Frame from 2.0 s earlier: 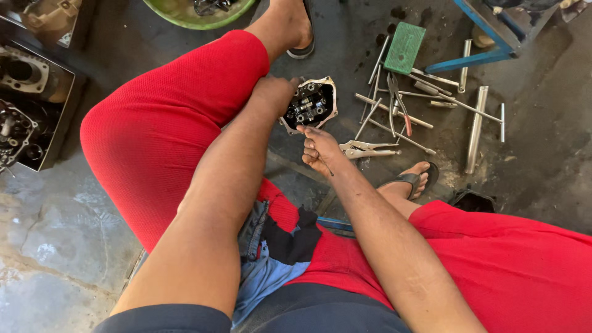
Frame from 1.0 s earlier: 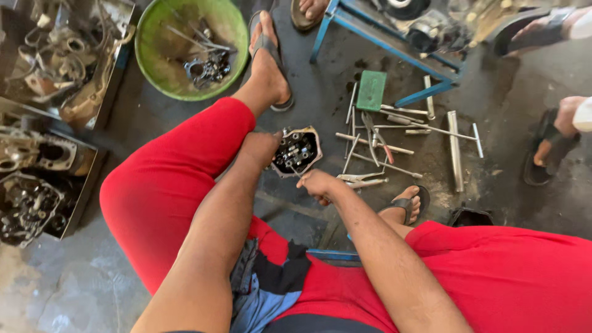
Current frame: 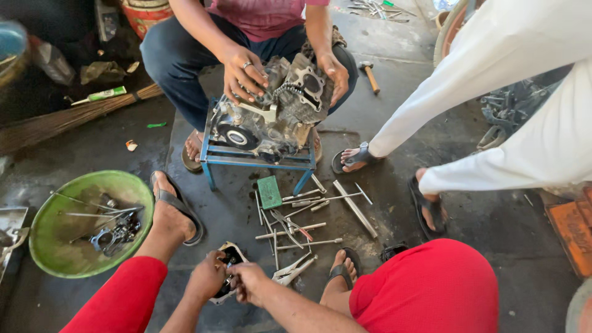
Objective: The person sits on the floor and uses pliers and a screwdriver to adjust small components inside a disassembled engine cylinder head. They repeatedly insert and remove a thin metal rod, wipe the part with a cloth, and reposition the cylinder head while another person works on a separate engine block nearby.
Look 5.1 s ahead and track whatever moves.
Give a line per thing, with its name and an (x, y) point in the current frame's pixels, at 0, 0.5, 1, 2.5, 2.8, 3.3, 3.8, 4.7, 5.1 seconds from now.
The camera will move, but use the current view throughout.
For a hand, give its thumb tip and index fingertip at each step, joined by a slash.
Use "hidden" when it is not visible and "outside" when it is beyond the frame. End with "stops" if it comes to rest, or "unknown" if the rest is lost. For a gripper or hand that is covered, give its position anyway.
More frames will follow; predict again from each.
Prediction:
metal engine cylinder head: (227, 270) (212, 275) stops
thin metal wire rod: (225, 267) (228, 278) (216, 232) (233, 259) (232, 257) (235, 269) (239, 269) (239, 278) (240, 275)
red-handled pliers: (290, 227) (290, 227) (290, 227) (279, 273) (281, 274) (289, 272) (292, 273) (295, 274) (292, 268)
left hand: (222, 262)/(223, 253) (232, 271)/(233, 264) (217, 238)/(223, 244) (234, 261)/(245, 252) (233, 264)/(241, 249) (237, 277)/(242, 253) (238, 277)/(247, 256) (244, 282)/(248, 257) (244, 282)/(247, 259)
right hand: (230, 264)/(231, 273) (232, 281)/(229, 282) (235, 270)/(237, 267) (306, 312)/(277, 276) (308, 299)/(283, 284) (305, 295)/(287, 288) (297, 293)/(290, 287) (291, 300)/(298, 289) (291, 289)/(295, 278)

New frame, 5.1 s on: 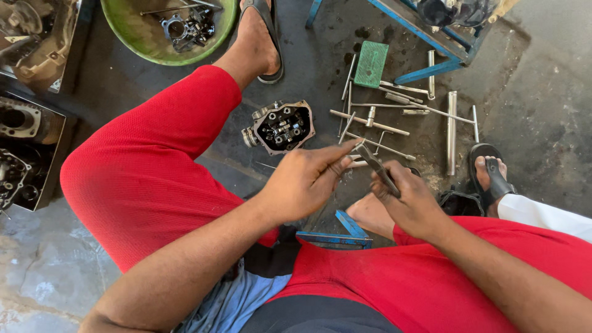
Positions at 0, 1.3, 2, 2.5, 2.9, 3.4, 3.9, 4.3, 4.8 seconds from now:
metal engine cylinder head: (282, 127) (288, 129) (289, 129) (289, 130) (290, 130) stops
thin metal wire rod: (342, 155) (299, 177) (288, 156) (285, 156) (286, 154) (302, 191) (292, 189) (288, 157) (288, 156)
red-handled pliers: (377, 168) (311, 165) stops
left hand: (345, 166)/(356, 141) (266, 136)/(274, 108) (267, 130)/(278, 107) (268, 123)/(279, 108) (266, 127)/(278, 110) (266, 122)/(275, 111) (266, 124)/(276, 112) stops
right hand: (372, 190)/(379, 181) (307, 191)/(305, 193) (289, 158)/(283, 157) (281, 152)/(278, 152) (282, 145)/(278, 152) (283, 155)/(281, 161) (290, 153)/(284, 158) stops

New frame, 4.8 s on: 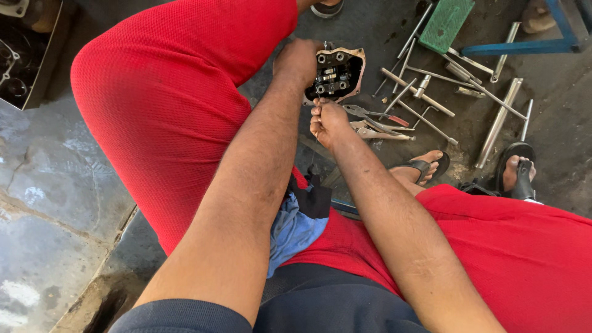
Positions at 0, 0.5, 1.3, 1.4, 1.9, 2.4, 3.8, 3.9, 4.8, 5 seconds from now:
metal engine cylinder head: (336, 75) (337, 75) (355, 74) (354, 74) (354, 74) (351, 74) (463, 159) (471, 179) (475, 174) (480, 174)
thin metal wire rod: (320, 104) (322, 103) (340, 137) (340, 138) (342, 143) (337, 144) hidden hidden hidden hidden
left hand: (309, 62)/(323, 47) (309, 68)/(324, 49) (331, 70)/(348, 39) (329, 68)/(348, 40) (328, 59)/(339, 46) (330, 59)/(338, 45) (448, 190)/(431, 103) (463, 206)/(440, 122) (424, 162)/(417, 127) (418, 164)/(414, 126)
right hand: (318, 99)/(314, 99) (320, 99)/(315, 98) (337, 91)/(332, 95) (338, 90)/(331, 96) (340, 91)/(330, 96) (325, 116)/(321, 122) (528, 123)/(470, 126) (528, 153)/(468, 149) (529, 168)/(490, 144) (537, 171)/(499, 144)

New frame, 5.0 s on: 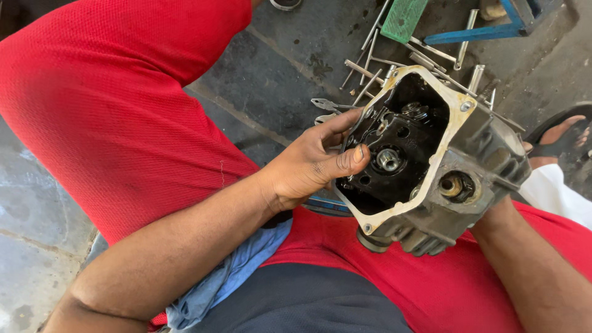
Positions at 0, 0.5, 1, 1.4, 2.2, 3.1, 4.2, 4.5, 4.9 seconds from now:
metal engine cylinder head: (426, 159) (440, 177) (436, 177) (424, 161) (332, 76) (294, 50) (294, 50) (294, 52) (299, 52)
thin metal wire rod: hidden hidden hidden hidden (378, 143) (318, 138) (304, 93) (307, 92) (300, 84)
blue cloth rag: (231, 273) (231, 273) (231, 273) (231, 273) (231, 273) (279, 222) (224, 254) stops
left hand: (361, 153)/(368, 115) (363, 170)/(392, 119) (364, 161)/(396, 124) (368, 148)/(375, 119) (323, 100)/(297, 55) (290, 172)/(307, 131) (273, 74)/(279, 57) (266, 73)/(269, 61) (279, 47)/(277, 30)
right hand: (489, 153)/(455, 128) (543, 167)/(512, 133) (520, 165)/(494, 135) (482, 145)/(462, 121) (370, 149)/(378, 145) (333, 145)/(332, 145) (304, 94)/(297, 100) (303, 89)/(300, 94) (295, 79)/(290, 89)

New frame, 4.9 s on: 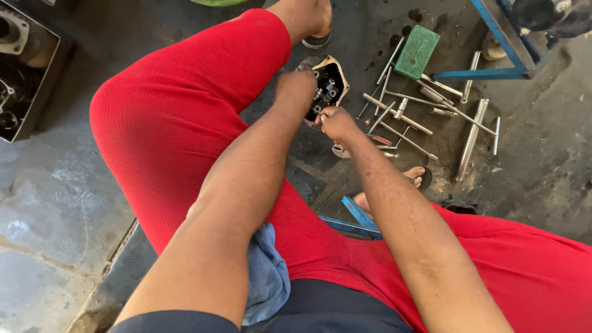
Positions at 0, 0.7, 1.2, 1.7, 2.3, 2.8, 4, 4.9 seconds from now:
thin metal wire rod: (322, 116) (325, 119) (320, 119) (337, 149) (336, 140) (323, 119) hidden (408, 120)
red-handled pliers: (379, 142) (379, 142) (379, 142) (379, 142) (379, 142) (379, 142) (366, 138) (430, 173)
left hand: (305, 84)/(304, 69) (295, 87)/(300, 82) (293, 98)/(296, 83) (296, 102)/(295, 83) (296, 100)/(297, 81) (293, 92)/(297, 80) (385, 122)/(386, 112) (411, 126)/(410, 121)
right hand: (318, 112)/(313, 120) (321, 116)/(319, 123) (317, 116)/(312, 125) (322, 118)/(315, 124) (317, 115)/(313, 125) (318, 123)/(318, 132) (348, 151)/(360, 124) (443, 216)/(423, 187)

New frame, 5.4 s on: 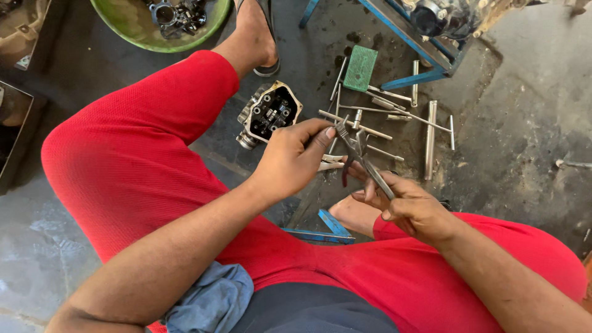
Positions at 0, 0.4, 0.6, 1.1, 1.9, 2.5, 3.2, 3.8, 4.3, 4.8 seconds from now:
thin metal wire rod: (333, 129) (344, 139) (345, 144) (346, 147) (356, 161) (359, 178) (303, 194) (306, 144) (293, 155) (296, 154)
red-handled pliers: (361, 159) (364, 157) (362, 156) (367, 158) (382, 168) (387, 185) (361, 157) (316, 160) stops
left hand: (329, 133)/(332, 132) (342, 144)/(345, 138) (340, 150)/(342, 144) (343, 154)/(344, 149) (349, 161)/(359, 154) (350, 180)/(356, 178) (316, 127)/(334, 148) (295, 112)/(306, 119) (257, 122)/(254, 102) (255, 124)/(254, 112)
right hand: (391, 213)/(373, 199) (384, 205)/(358, 177) (385, 209)/(356, 179) (386, 203)/(373, 192) (394, 199)/(387, 202) (397, 217)/(391, 223) (368, 182)/(360, 177) (323, 174)/(301, 171) (300, 168)/(294, 166) (300, 165)/(295, 161)

